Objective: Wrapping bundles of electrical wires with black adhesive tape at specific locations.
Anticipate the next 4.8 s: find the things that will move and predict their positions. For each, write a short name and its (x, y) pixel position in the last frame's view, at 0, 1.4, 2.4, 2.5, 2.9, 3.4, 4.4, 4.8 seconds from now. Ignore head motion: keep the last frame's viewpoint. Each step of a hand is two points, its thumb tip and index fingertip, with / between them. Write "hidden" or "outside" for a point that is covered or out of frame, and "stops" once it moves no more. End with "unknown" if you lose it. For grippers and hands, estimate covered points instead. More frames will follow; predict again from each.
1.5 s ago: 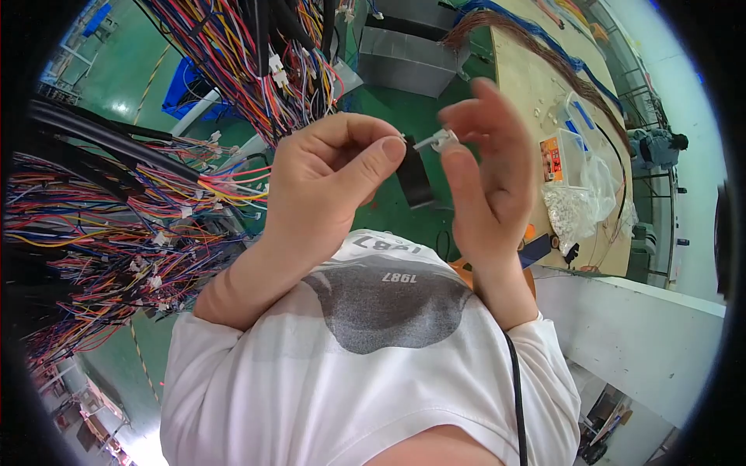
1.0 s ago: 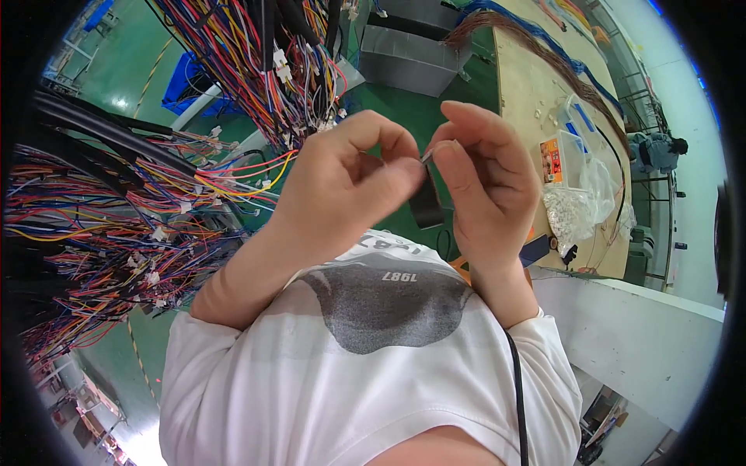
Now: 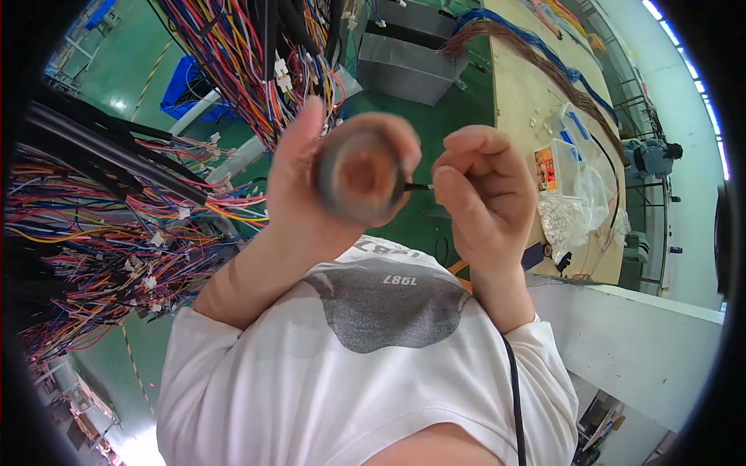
black tape roll: (360, 176) (421, 197) (400, 204) (409, 163) (338, 129) (395, 134) (380, 143) (414, 219)
black-sleeved wire harness with white connectors: (219, 205) (220, 174) (218, 186) (217, 175) (225, 217) (234, 174) (240, 214) (244, 196)
left hand: (328, 96)/(417, 135) (432, 190)/(419, 174) (413, 249)/(417, 164) (425, 219)/(414, 142) (347, 150)/(383, 111) (420, 192)/(394, 119) (400, 160)/(409, 122) (390, 146)/(407, 161)
right hand: (443, 176)/(455, 135) (465, 160)/(463, 128) (458, 177)/(457, 159) (453, 179)/(451, 162) (475, 166)/(477, 150) (478, 169)/(479, 148) (502, 145)/(495, 119) (506, 124)/(494, 95)

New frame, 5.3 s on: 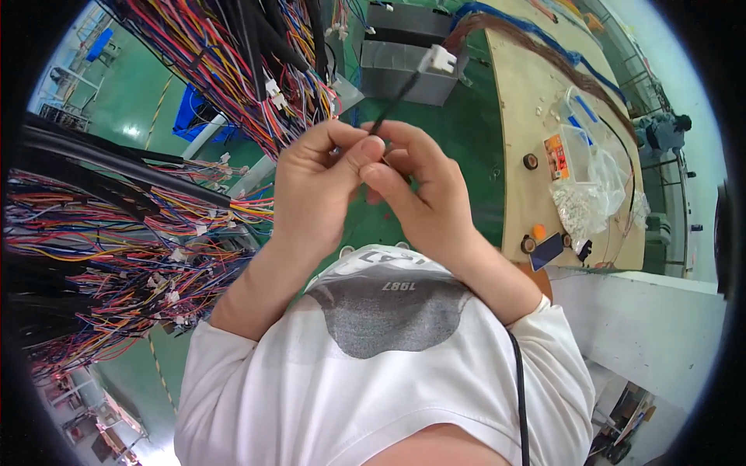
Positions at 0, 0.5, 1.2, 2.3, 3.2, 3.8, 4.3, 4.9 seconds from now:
black tape roll: (390, 163) (443, 184) (375, 204) (386, 194) (475, 119) (426, 155) (428, 159) (426, 149)
black-sleeved wire harness with white connectors: (241, 207) (264, 171) (221, 159) (234, 158) (236, 196) (232, 195) (231, 207) (219, 188)
left hand: (378, 141)/(372, 145) (410, 152)/(400, 152) (413, 67)/(413, 67) (408, 97)/(400, 80) (406, 160)/(414, 153) (409, 161)/(416, 133) (408, 171)/(422, 144) (400, 154)/(394, 150)
right hand: (376, 172)/(382, 129) (421, 180)/(417, 188) (367, 219)/(367, 199) (378, 197)/(383, 193) (454, 146)/(458, 122) (427, 168)/(455, 91) (431, 169)/(455, 96) (421, 180)/(430, 123)

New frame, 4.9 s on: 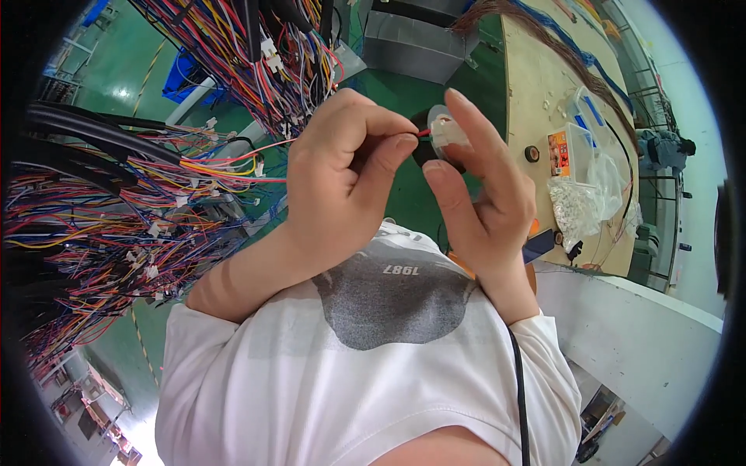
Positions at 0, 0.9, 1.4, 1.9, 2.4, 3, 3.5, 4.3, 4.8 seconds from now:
black tape roll: (441, 137) (416, 186) (416, 199) (397, 135) (438, 206) (390, 120) (421, 208) (362, 251) (357, 124)
black-sleeved wire harness with white connectors: (196, 167) (200, 181) (192, 180) (203, 199) (199, 179) (200, 209) (196, 187) (196, 210) (209, 202)
left hand: (410, 139)/(403, 133) (399, 144)/(402, 157) (408, 181)/(403, 168) (421, 158)/(427, 138) (423, 165)/(428, 149) (410, 140)/(431, 140) (425, 218)/(425, 174) (360, 214)/(408, 129) (398, 173)/(404, 101)
right hand: (430, 171)/(450, 109) (417, 150)/(410, 128) (425, 142)/(417, 121) (438, 147)/(438, 97) (439, 149)/(440, 93) (428, 150)/(425, 111) (458, 173)/(463, 121) (494, 166)/(491, 145) (490, 168)/(487, 152)

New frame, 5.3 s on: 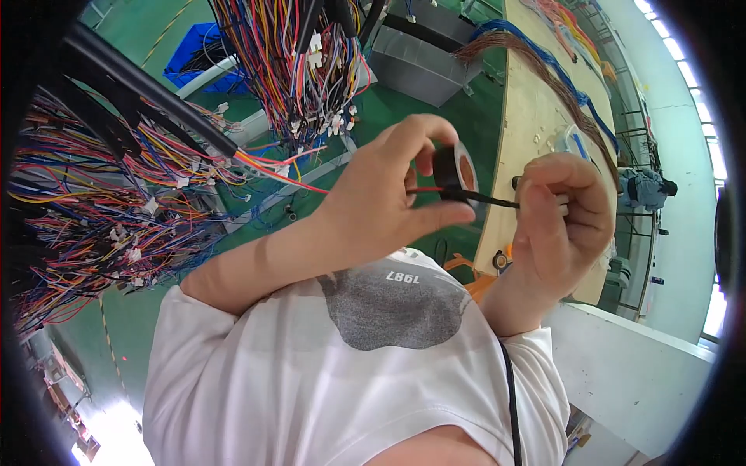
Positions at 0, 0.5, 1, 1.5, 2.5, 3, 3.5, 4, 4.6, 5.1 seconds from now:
black tape roll: (455, 174) (447, 162) (447, 142) (467, 172) (453, 171) (446, 252) (430, 130) (415, 215) (346, 197) (315, 174)
black-sleeved wire harness with white connectors: (249, 162) (240, 167) (259, 187) (266, 158) (278, 195) (283, 186) (270, 151) (290, 139) (278, 159) (262, 153)
left hand: (467, 226)/(453, 150) (447, 207)/(454, 130) (439, 138)/(450, 149) (465, 228)/(463, 145) (458, 200)/(469, 143) (464, 215)/(459, 193) (420, 106)/(416, 98) (416, 161)/(403, 150) (398, 117)/(388, 96) (295, 143)/(277, 113)
right hand: (536, 187)/(540, 166) (457, 179)/(472, 163) (462, 184)/(479, 175) (491, 195)/(509, 201) (518, 190)/(525, 201) (533, 177)/(535, 184) (414, 150)/(440, 113) (407, 191)/(414, 185) (347, 164)/(338, 185) (321, 145)/(314, 155)

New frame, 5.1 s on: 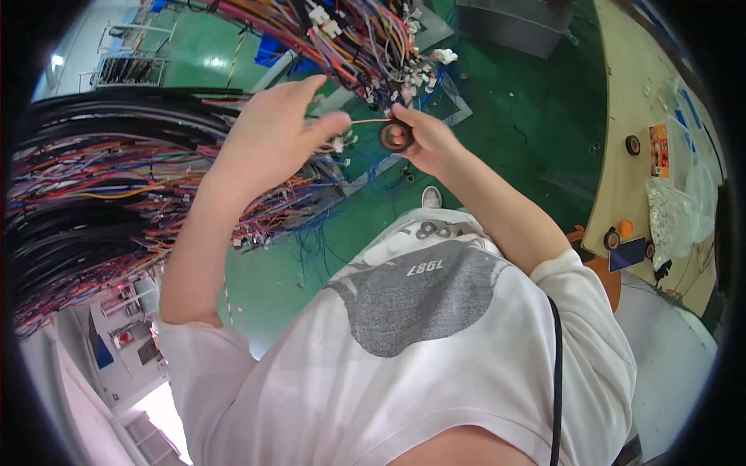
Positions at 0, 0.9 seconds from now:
black tape roll: (396, 135) (477, 149)
black-sleeved wire harness with white connectors: (326, 123) (347, 98)
left hand: (336, 111)/(319, 87) (327, 110)/(331, 104)
right hand: (398, 106)/(393, 117) (511, 106)/(473, 128)

